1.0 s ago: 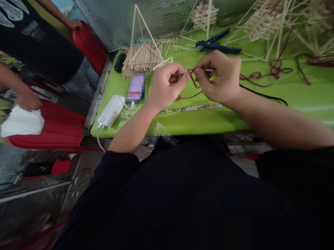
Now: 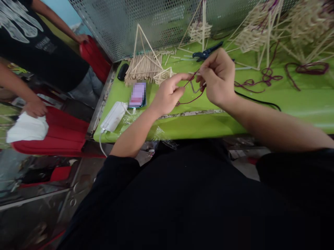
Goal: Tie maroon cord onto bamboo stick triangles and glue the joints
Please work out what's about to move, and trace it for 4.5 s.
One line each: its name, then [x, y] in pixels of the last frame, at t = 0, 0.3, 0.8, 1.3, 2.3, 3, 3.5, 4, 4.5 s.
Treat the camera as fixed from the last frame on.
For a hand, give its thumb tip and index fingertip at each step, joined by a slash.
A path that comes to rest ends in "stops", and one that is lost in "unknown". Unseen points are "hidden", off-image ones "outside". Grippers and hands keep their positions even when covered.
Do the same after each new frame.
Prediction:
small bamboo stick triangle: [195, 82] [194, 74] [193, 76] [192, 74] [193, 74] [188, 76] [188, 78] [191, 73] [189, 70]
maroon cord piece: [193, 77] [193, 75] [189, 78] [187, 80] [192, 80] [189, 83] [188, 87] [188, 87] [187, 83]
left hand: [183, 86]/[192, 77] [180, 85]/[191, 75] [181, 84]/[191, 72] [183, 85]/[191, 75] [189, 87]/[190, 88] [188, 82]/[186, 82] [187, 81]/[186, 85] [189, 88]/[183, 92] [188, 85]/[184, 90]
right hand: [198, 61]/[204, 72] [197, 59]/[205, 73] [196, 68]/[200, 68] [184, 88]/[195, 69] [188, 75]/[195, 75] [184, 84]/[189, 81] [190, 83]/[192, 80] [182, 83]/[194, 83] [187, 79]/[189, 79]

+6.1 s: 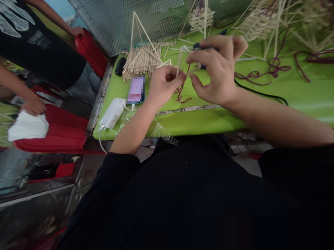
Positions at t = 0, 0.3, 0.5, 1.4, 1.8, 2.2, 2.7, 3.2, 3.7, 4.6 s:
small bamboo stick triangle: [184, 61] [185, 60] [184, 61] [183, 62] [182, 60] [182, 60] [183, 65] [183, 64] [184, 66] [182, 68]
left hand: [190, 70]/[181, 80] [186, 69]/[180, 78] [186, 72]/[182, 78] [187, 71]/[185, 78] [186, 67]/[184, 76] [186, 67]/[185, 72] [190, 69]/[187, 78] [189, 71]/[185, 80] [192, 73]/[186, 82] [186, 73]/[186, 73]
right hand: [185, 83]/[185, 60] [197, 62]/[195, 65] [195, 65]/[197, 72] [194, 65]/[199, 72] [188, 77]/[189, 71] [184, 79]/[189, 75] [182, 75]/[193, 78] [184, 80]/[193, 77] [182, 79]/[199, 77] [181, 83]/[194, 82]

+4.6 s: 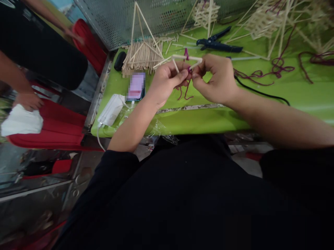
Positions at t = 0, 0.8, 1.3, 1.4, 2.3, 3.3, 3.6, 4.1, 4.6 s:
small bamboo stick triangle: [185, 65] [187, 60] [183, 56] [182, 55] [180, 52] [178, 52] [180, 52] [183, 56] [180, 53]
maroon cord piece: [189, 72] [189, 71] [190, 68] [191, 65] [189, 64] [188, 66] [188, 65] [189, 70] [188, 69]
left hand: [189, 70]/[189, 70] [187, 71]/[185, 66] [184, 64]/[185, 62] [183, 62]/[184, 62] [180, 60]/[181, 61] [173, 58]/[178, 60] [177, 59]/[181, 63] [181, 63]/[182, 68] [177, 59]/[179, 64]
right hand: [184, 80]/[197, 79] [184, 75]/[194, 78] [194, 65]/[200, 67] [195, 65]/[202, 66] [185, 71]/[193, 76] [192, 80]/[195, 81] [189, 84]/[191, 85] [183, 78]/[191, 77] [188, 72]/[197, 74]

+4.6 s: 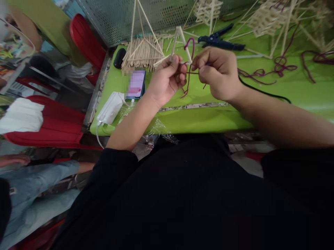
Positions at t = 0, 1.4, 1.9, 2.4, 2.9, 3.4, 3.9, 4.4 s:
small bamboo stick triangle: [182, 50] [183, 53] [184, 55] [182, 60] [183, 60] [185, 59] stops
left hand: [179, 56]/[180, 61] [181, 59]/[185, 61] [179, 60]/[185, 58] [185, 62]/[183, 64] [191, 65]/[186, 70] [190, 68]/[189, 70] [194, 65]/[187, 72] [192, 67]/[187, 73]
right hand: [190, 69]/[199, 72] [186, 81]/[191, 81] [189, 66]/[195, 75] [194, 61]/[199, 66] [189, 69]/[194, 70] [189, 68]/[194, 73] [185, 75]/[197, 75] [185, 71]/[192, 74]

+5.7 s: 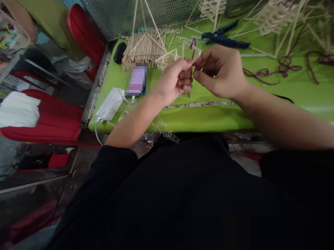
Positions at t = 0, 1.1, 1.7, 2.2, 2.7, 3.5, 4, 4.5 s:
small bamboo stick triangle: [189, 54] [189, 56] [190, 57] [189, 57] [188, 58] [191, 53] [187, 46] [177, 21]
maroon cord piece: [194, 62] [191, 62] [191, 62] [190, 61] [189, 60] [197, 60] [198, 55] [184, 35]
blue hot glue gun: hidden hidden hidden hidden [227, 56] [226, 58] [226, 59] [238, 48]
left hand: [193, 60]/[186, 68] [193, 60]/[181, 69] [194, 62]/[186, 71] [194, 61]/[185, 71] [193, 62]/[185, 72] [194, 65]/[196, 67] [195, 53]/[194, 55] [178, 32]/[178, 43]
right hand: [189, 82]/[197, 66] [191, 72]/[195, 68] [187, 69]/[195, 70] [186, 69]/[195, 73] unknown

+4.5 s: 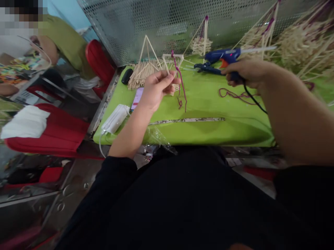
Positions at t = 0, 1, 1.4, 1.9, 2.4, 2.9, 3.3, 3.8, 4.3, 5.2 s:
small bamboo stick triangle: [173, 62] [178, 60] [179, 67] [185, 71] [192, 77] [191, 78] [192, 78] [194, 79] [192, 79] [190, 81]
maroon cord piece: [178, 71] [184, 68] [183, 75] [189, 79] [195, 84] [195, 85] [195, 85] [193, 85] [194, 87] [193, 88]
blue hot glue gun: [222, 77] [250, 53] [218, 78] [236, 73] [231, 75] [232, 78] [225, 84] stops
left hand: [173, 70]/[174, 75] [178, 70]/[175, 75] [179, 74]/[177, 82] [186, 79]/[184, 85] [193, 84]/[188, 92] [193, 84]/[190, 94] [193, 85]/[189, 95] [195, 88]/[189, 96] [193, 88]/[194, 85] [192, 88]/[190, 92]

